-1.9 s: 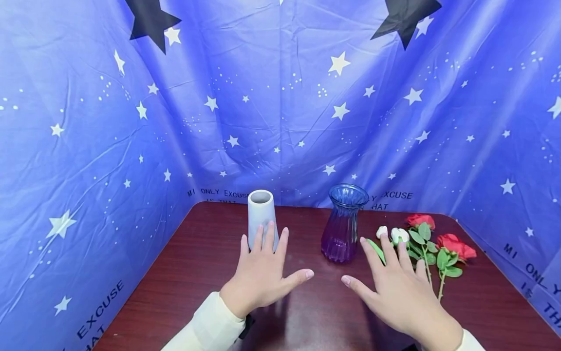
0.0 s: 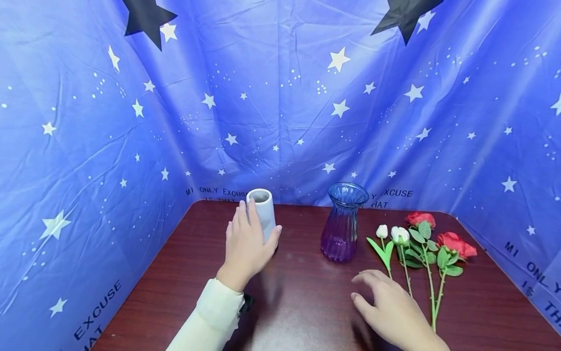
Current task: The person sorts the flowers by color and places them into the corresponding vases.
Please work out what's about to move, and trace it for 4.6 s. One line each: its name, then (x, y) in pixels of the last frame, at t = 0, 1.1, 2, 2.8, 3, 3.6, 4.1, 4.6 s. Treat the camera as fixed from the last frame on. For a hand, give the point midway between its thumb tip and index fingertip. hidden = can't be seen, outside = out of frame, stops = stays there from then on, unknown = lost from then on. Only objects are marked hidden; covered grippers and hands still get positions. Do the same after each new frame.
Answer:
left hand: (271, 213) (264, 203) stops
right hand: (360, 290) (360, 284) (381, 276) (396, 274) (396, 267) (403, 249) (403, 245) (402, 260)

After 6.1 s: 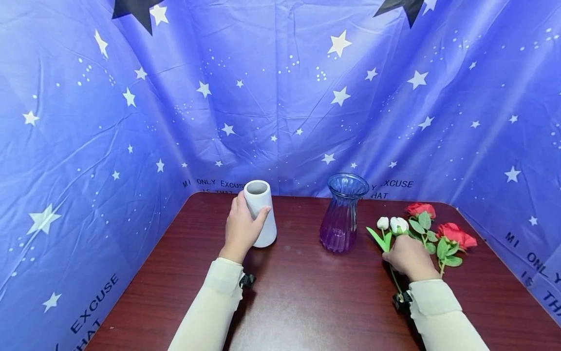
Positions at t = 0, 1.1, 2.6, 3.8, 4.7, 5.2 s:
white tulip with green stem and leaves: (387, 253) (391, 232) (402, 217) (405, 208) (401, 204) (394, 202)
right hand: (399, 261) (402, 243) (409, 224) (413, 213) (409, 209) (402, 206)

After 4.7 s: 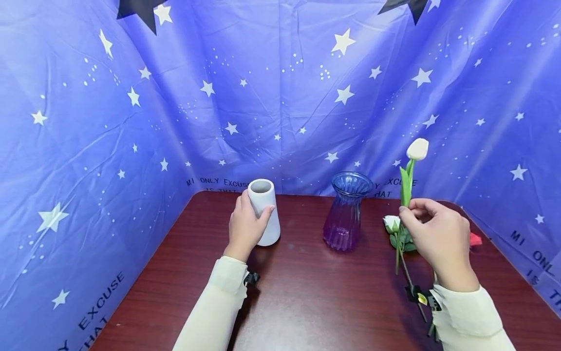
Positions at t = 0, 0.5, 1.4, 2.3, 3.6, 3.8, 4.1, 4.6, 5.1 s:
white tulip with green stem and leaves: (406, 203) (399, 201) (380, 193) (362, 182) (345, 172) (342, 173) (337, 172) (333, 167) (328, 160)
right hand: (413, 208) (407, 205) (387, 198) (369, 187) (351, 178) (349, 178) (344, 177) (337, 173) (332, 167)

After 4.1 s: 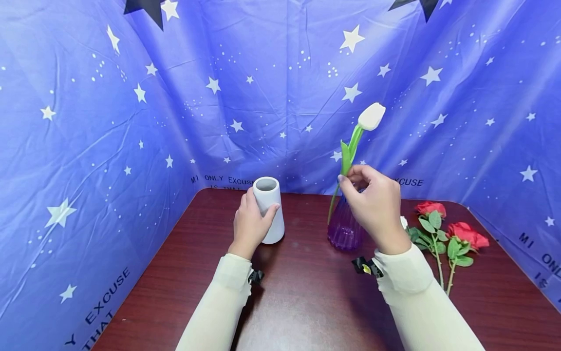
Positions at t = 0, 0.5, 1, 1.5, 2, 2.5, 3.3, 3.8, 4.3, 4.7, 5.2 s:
white tulip with green stem and leaves: (345, 172) (340, 166) (336, 159) (331, 155) (324, 150) (316, 148) (297, 149) (287, 154) (279, 160) (275, 164) (274, 172)
right hand: (351, 177) (345, 173) (340, 166) (334, 161) (327, 156) (319, 154) (300, 156) (290, 161) (284, 166) (280, 170) (281, 178)

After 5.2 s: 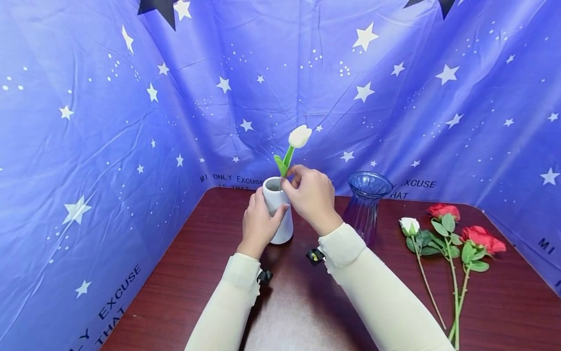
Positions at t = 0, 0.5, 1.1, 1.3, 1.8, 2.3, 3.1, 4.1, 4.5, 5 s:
right hand: (292, 178) (292, 184) (289, 184) (290, 184) (291, 183) (297, 183) (305, 189) (323, 203) (329, 208) (343, 217)

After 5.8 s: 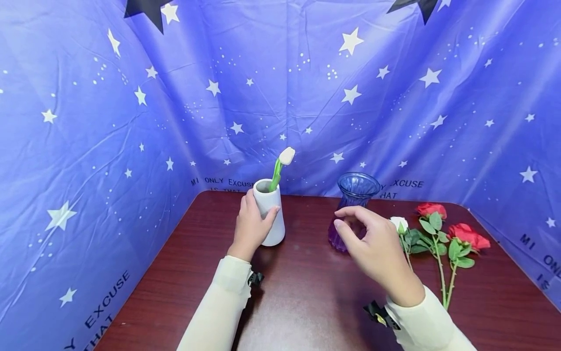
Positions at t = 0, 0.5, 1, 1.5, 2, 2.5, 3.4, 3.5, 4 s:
right hand: (344, 219) (355, 220) (373, 214) (396, 212) (406, 216) (409, 223) (410, 241) (410, 244) (411, 247)

